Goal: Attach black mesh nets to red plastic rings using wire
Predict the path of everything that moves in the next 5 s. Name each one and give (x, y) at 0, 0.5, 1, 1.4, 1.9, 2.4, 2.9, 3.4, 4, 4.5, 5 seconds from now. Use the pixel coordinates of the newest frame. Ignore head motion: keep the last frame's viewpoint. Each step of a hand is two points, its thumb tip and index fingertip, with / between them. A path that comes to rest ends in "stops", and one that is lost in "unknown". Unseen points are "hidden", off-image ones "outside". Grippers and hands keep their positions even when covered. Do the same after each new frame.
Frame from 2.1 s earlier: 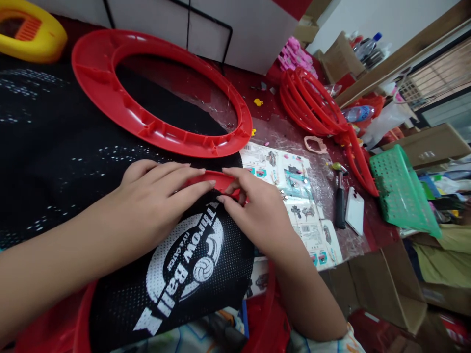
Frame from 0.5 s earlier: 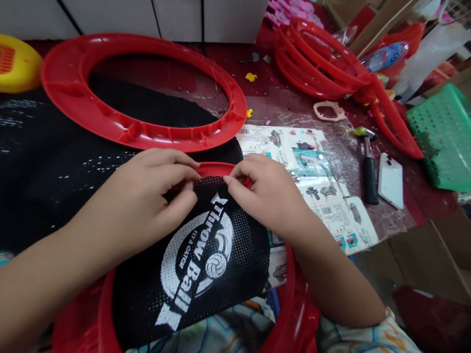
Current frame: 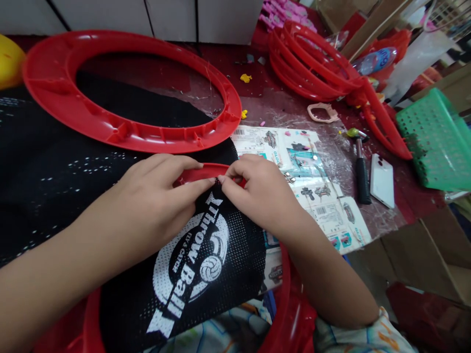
red plastic ring: (208, 172) (218, 174) (208, 173) (194, 176) (191, 170) (192, 170) (192, 171) (194, 172) (194, 174) (193, 174) (202, 181)
black mesh net with Throw Ball logo: (188, 259) (192, 261) (185, 273) (178, 276) (177, 264) (179, 261) (178, 262) (180, 261) (180, 262) (180, 262) (175, 277)
left hand: (193, 197)/(214, 180) (192, 192)/(205, 178) (155, 214)/(161, 188) (172, 188)/(184, 187) (167, 197)/(186, 186) (172, 199)/(188, 185) (171, 194)/(187, 182) (172, 195)/(187, 184) (172, 206)/(199, 185) (176, 206)/(199, 181) (157, 209)/(176, 192)
right hand: (224, 176)/(227, 186) (233, 184)/(240, 196) (203, 211)/(216, 206) (194, 192)/(200, 201) (199, 179)/(200, 185) (201, 177)/(201, 181) (200, 177)/(201, 182) (205, 185)/(202, 184) (214, 176)/(213, 181) (214, 173)/(213, 178) (209, 206)/(222, 210)

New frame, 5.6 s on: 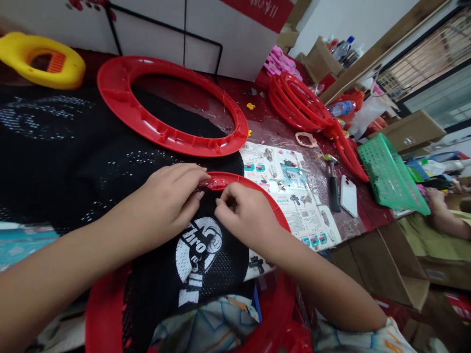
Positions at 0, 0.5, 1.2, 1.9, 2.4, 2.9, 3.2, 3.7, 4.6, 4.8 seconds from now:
red plastic ring: (217, 181) (216, 179) (216, 178) (213, 180) (215, 176) (213, 177) (218, 176) (213, 174) (210, 172) (210, 172)
black mesh net with Throw Ball logo: (191, 257) (193, 251) (193, 252) (191, 252) (188, 253) (188, 251) (181, 253) (173, 255) (182, 249) (182, 248)
left hand: (201, 192)/(209, 181) (199, 199)/(211, 194) (198, 199)/(214, 187) (190, 194)/(209, 185) (190, 197)/(213, 180) (190, 199)/(217, 185) (183, 192)/(207, 179) (184, 190)/(196, 169) (197, 196)/(213, 181) (197, 196)/(213, 179)
right hand: (221, 200)/(219, 200) (230, 188)/(218, 187) (228, 186)/(218, 183) (228, 190)/(221, 184) (231, 184)/(224, 180) (232, 182)/(225, 179) (229, 196)/(234, 203) (212, 196)/(217, 196) (227, 177)/(222, 180) (228, 177)/(223, 179)

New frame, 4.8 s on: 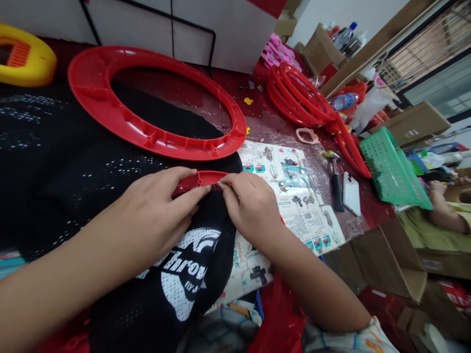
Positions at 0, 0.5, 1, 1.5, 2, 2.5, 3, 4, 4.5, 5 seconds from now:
black mesh net with Throw Ball logo: (175, 267) (173, 271) (173, 276) (172, 273) (169, 275) (153, 296) (176, 277) (173, 275) (180, 271) (179, 271)
left hand: (191, 206)/(209, 186) (182, 206)/(204, 187) (180, 208)/(213, 191) (184, 206)/(215, 190) (185, 200)/(214, 187) (154, 198)/(163, 185) (192, 203)/(203, 183) (190, 203)/(202, 181) (189, 207)/(209, 183) (187, 207)/(209, 184)
right hand: (225, 183)/(220, 184) (220, 195)/(224, 194) (231, 194)/(229, 199) (232, 188)/(231, 196) (232, 191)/(232, 198) (210, 203)/(215, 214) (228, 190)/(213, 192) (224, 184)/(215, 188) (230, 176)/(220, 163) (231, 176)/(222, 167)

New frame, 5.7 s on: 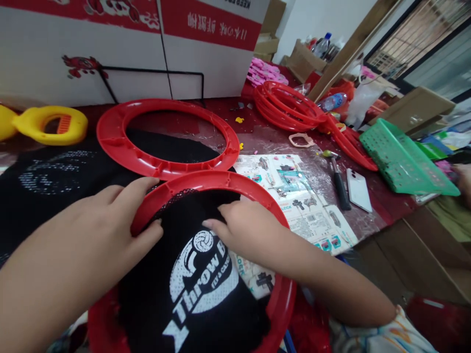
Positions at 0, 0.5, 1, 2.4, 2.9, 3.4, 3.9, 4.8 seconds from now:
red plastic ring: (202, 181) (204, 182) (203, 184) (204, 188) (202, 190) (205, 191) (208, 190) (209, 194)
black mesh net with Throw Ball logo: (193, 278) (200, 280) (205, 267) (203, 275) (204, 274) (202, 276) (206, 276) (195, 282)
right hand: (203, 219)/(224, 227) (200, 211)/(211, 211) (220, 196)/(204, 196) (220, 191)/(218, 196) (221, 186)/(222, 192) (220, 207)/(220, 205) (234, 190)/(226, 191) (224, 218)/(233, 228)

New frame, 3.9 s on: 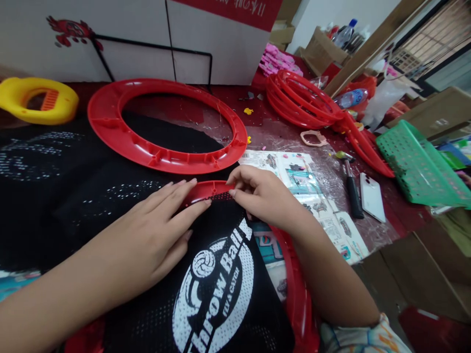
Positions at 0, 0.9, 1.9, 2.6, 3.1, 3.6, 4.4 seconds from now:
red plastic ring: (210, 188) (210, 193) (202, 190) (199, 190) (200, 191) stops
black mesh net with Throw Ball logo: (200, 290) (188, 297) (185, 296) (186, 297) (187, 295) (179, 305) (195, 296)
left hand: (185, 229)/(207, 201) (180, 213)/(187, 185) (182, 218)/(206, 198) (180, 218)/(207, 198) (181, 220)/(204, 200) (167, 227)/(189, 204) (186, 229)/(202, 200)
right hand: (239, 191)/(230, 191) (225, 222)/(235, 234) (222, 198)/(225, 207) (223, 193)/(223, 199) (220, 198)/(222, 205) (220, 224)/(222, 229) (229, 197)/(227, 205)

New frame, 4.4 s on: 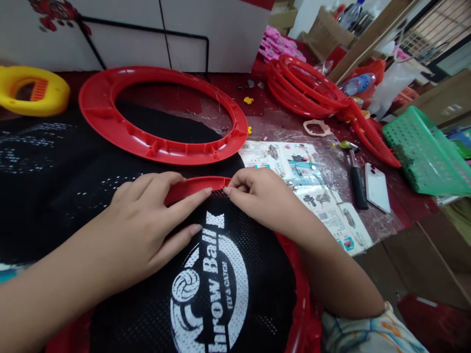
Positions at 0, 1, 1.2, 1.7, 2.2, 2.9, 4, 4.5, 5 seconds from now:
red plastic ring: (202, 184) (209, 183) (210, 183) (211, 185) (211, 183) (206, 184) (212, 191) (205, 189) (208, 188)
black mesh net with Throw Ball logo: (199, 286) (198, 284) (197, 284) (197, 284) (200, 283) (197, 280) (189, 300) (186, 299) (186, 295)
left hand: (188, 221)/(203, 192) (193, 221)/(209, 194) (194, 223)/(209, 196) (196, 224)/(208, 194) (196, 224)/(210, 189) (193, 223)/(207, 193) (196, 213)/(199, 187) (200, 199)/(193, 205) (198, 195)/(184, 208)
right hand: (231, 188)/(229, 197) (228, 184)/(226, 192) (231, 187)/(229, 195) (231, 189)/(231, 197) (228, 184)/(227, 193) (221, 185)/(223, 192) (223, 208)/(226, 217) (226, 199)/(221, 208) (227, 196)/(224, 206)

